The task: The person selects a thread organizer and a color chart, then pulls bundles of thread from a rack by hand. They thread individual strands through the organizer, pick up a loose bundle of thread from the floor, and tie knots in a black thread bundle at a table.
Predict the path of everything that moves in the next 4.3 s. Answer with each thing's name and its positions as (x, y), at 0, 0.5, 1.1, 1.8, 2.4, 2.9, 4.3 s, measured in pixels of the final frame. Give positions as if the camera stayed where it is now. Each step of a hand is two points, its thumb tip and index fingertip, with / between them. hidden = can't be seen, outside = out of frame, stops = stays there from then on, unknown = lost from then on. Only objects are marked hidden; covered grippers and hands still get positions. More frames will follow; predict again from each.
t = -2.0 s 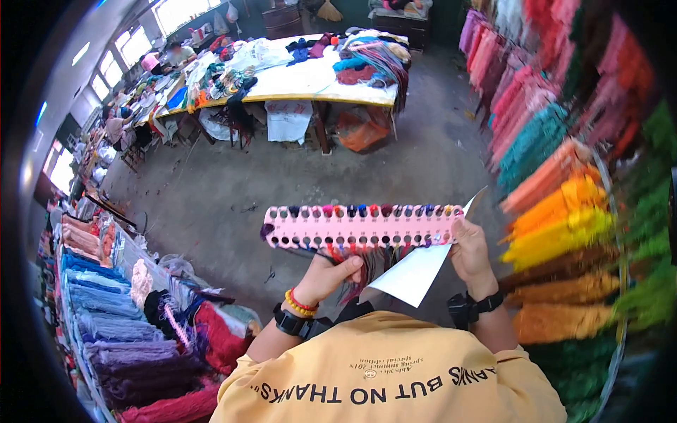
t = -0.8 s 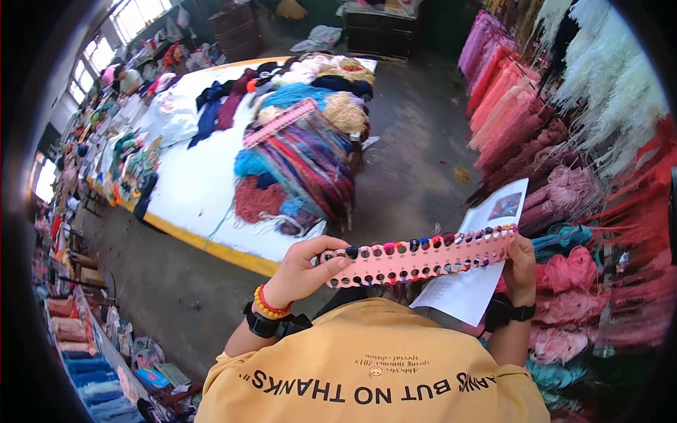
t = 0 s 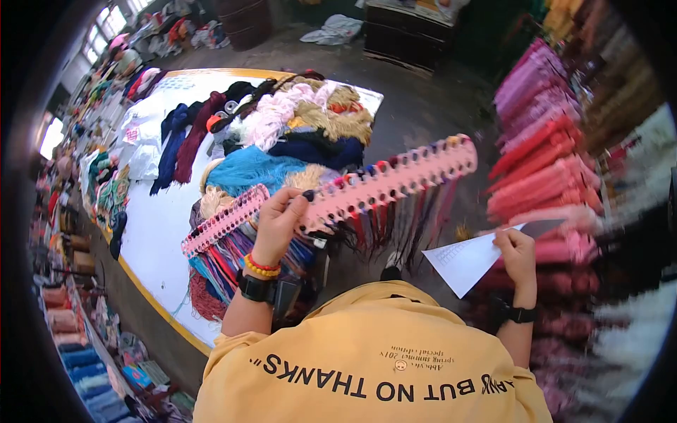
pink thread organizer with threads: (387, 183) (260, 129) (257, 136) hidden hidden hidden hidden
white paper color chart: (476, 257) (357, 68) (301, 118) (338, 106) hidden hidden hidden
small golden-brown thread bundle: (462, 232) (462, 232) (462, 232) (462, 232) (462, 232) (450, 215) (491, 122)
left hand: (302, 200)/(306, 200) (223, 154)/(225, 155) (250, 128)/(240, 127) (366, 113)/(368, 97) (357, 125)/(359, 112) (359, 121)/(358, 108) (499, 98)/(497, 99)
right hand: (500, 234)/(498, 241) (365, 84)/(374, 83) (317, 129)/(311, 121) (455, 220)/(456, 221) (456, 235)/(459, 233) (454, 214)/(452, 214) (499, 116)/(496, 110)

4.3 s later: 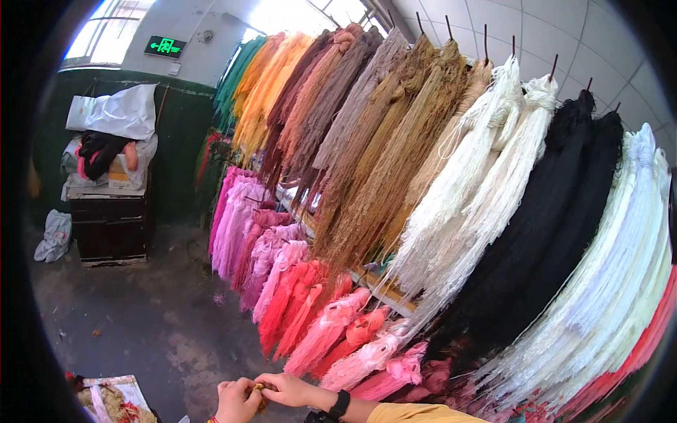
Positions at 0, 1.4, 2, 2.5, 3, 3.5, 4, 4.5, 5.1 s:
small golden-brown thread bundle: (260, 396) (292, 246) (297, 266) (320, 281) (302, 279) (226, 262) (209, 246) (226, 247) (344, 349)
left hand: (257, 389)/(255, 388) (226, 319)/(229, 323) (254, 270)/(254, 274) (261, 270)/(261, 274) (243, 264)/(244, 267) (219, 247)/(222, 254) (199, 231)/(201, 235) (216, 225)/(219, 228) (301, 289)/(303, 293)
right hand: (264, 390)/(254, 381) (303, 228)/(292, 229) (304, 258)/(300, 256) (325, 271)/(325, 269) (301, 270)/(301, 269) (232, 251)/(232, 254) (212, 238)/(215, 240) (235, 255)/(238, 259) (362, 341)/(353, 342)

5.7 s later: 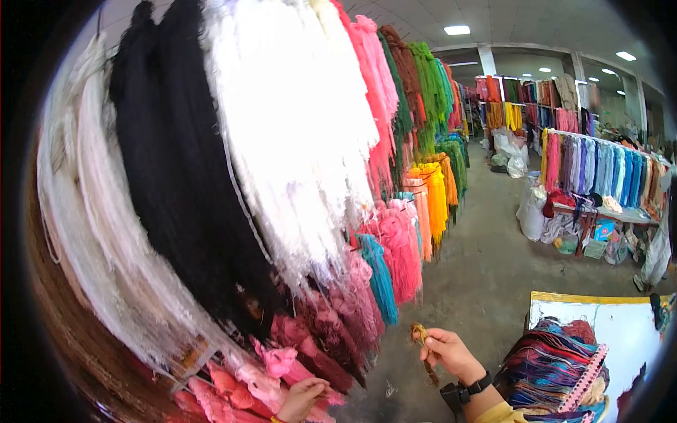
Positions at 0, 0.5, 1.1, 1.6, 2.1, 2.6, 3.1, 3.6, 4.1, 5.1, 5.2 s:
small golden-brown thread bundle: (422, 343) (444, 295) (485, 249) (510, 221) (509, 202) (546, 213) (581, 204) (584, 185) (600, 177) hidden hidden
left hand: (321, 385)/(327, 383) (405, 301)/(409, 302) (479, 245)/(479, 248) (498, 216)/(499, 218) (498, 202)/(499, 204) (535, 215)/(536, 218) (570, 215)/(571, 219) (571, 189)/(572, 191) (568, 189)/(568, 190) (563, 196)/(562, 197) (561, 200)/(560, 201)
right hand: (427, 338)/(415, 337) (444, 286)/(443, 294) (492, 251)/(494, 254) (521, 225)/(522, 229) (516, 200)/(518, 204) (552, 206)/(553, 211) (580, 202)/(580, 206) (588, 182)/(589, 185) (602, 165)/(603, 168) (568, 196)/(569, 198) (564, 211)/(564, 212)

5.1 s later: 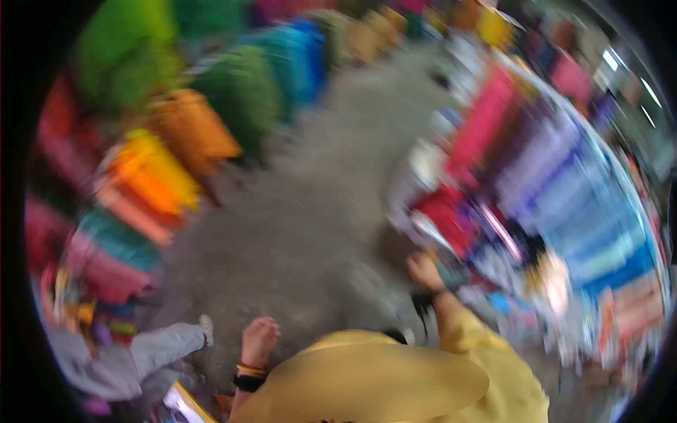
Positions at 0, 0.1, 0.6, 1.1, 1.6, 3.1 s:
left hand: (268, 324)/(270, 321) (233, 338)/(235, 335) (175, 377)/(177, 375) (154, 393)/(153, 390) (151, 419)/(152, 418) outside
right hand: (407, 264)/(410, 266) (380, 277)/(383, 280) (245, 275)/(246, 273) (170, 277)/(172, 277) (166, 315)/(169, 315) (81, 363)/(84, 366)

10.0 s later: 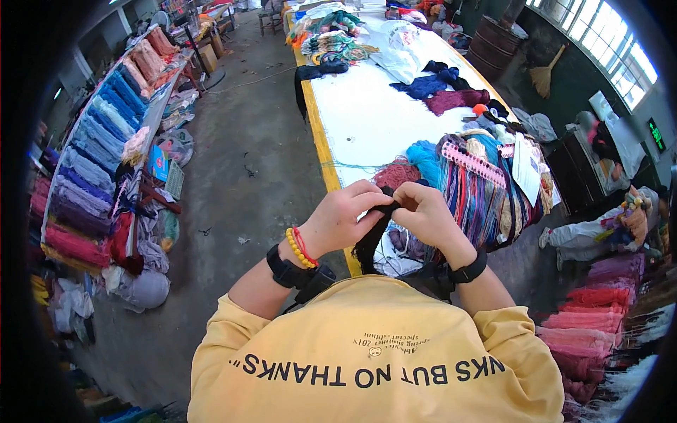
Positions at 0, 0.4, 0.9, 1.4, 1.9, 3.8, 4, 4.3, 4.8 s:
black thread bundle: (379, 217) (377, 203) (367, 207) (366, 192) (346, 171) hidden (387, 78) (419, 141) (425, 156)
left hand: (378, 215)/(389, 201) (370, 198)/(372, 189) (354, 199)/(365, 183) (353, 190)/(357, 173) (352, 175)/(356, 164) unknown
right hand: (396, 213)/(401, 207) (395, 197)/(393, 192) (379, 196)/(381, 195) (387, 173)/(388, 169) (359, 164)/(362, 155) unknown

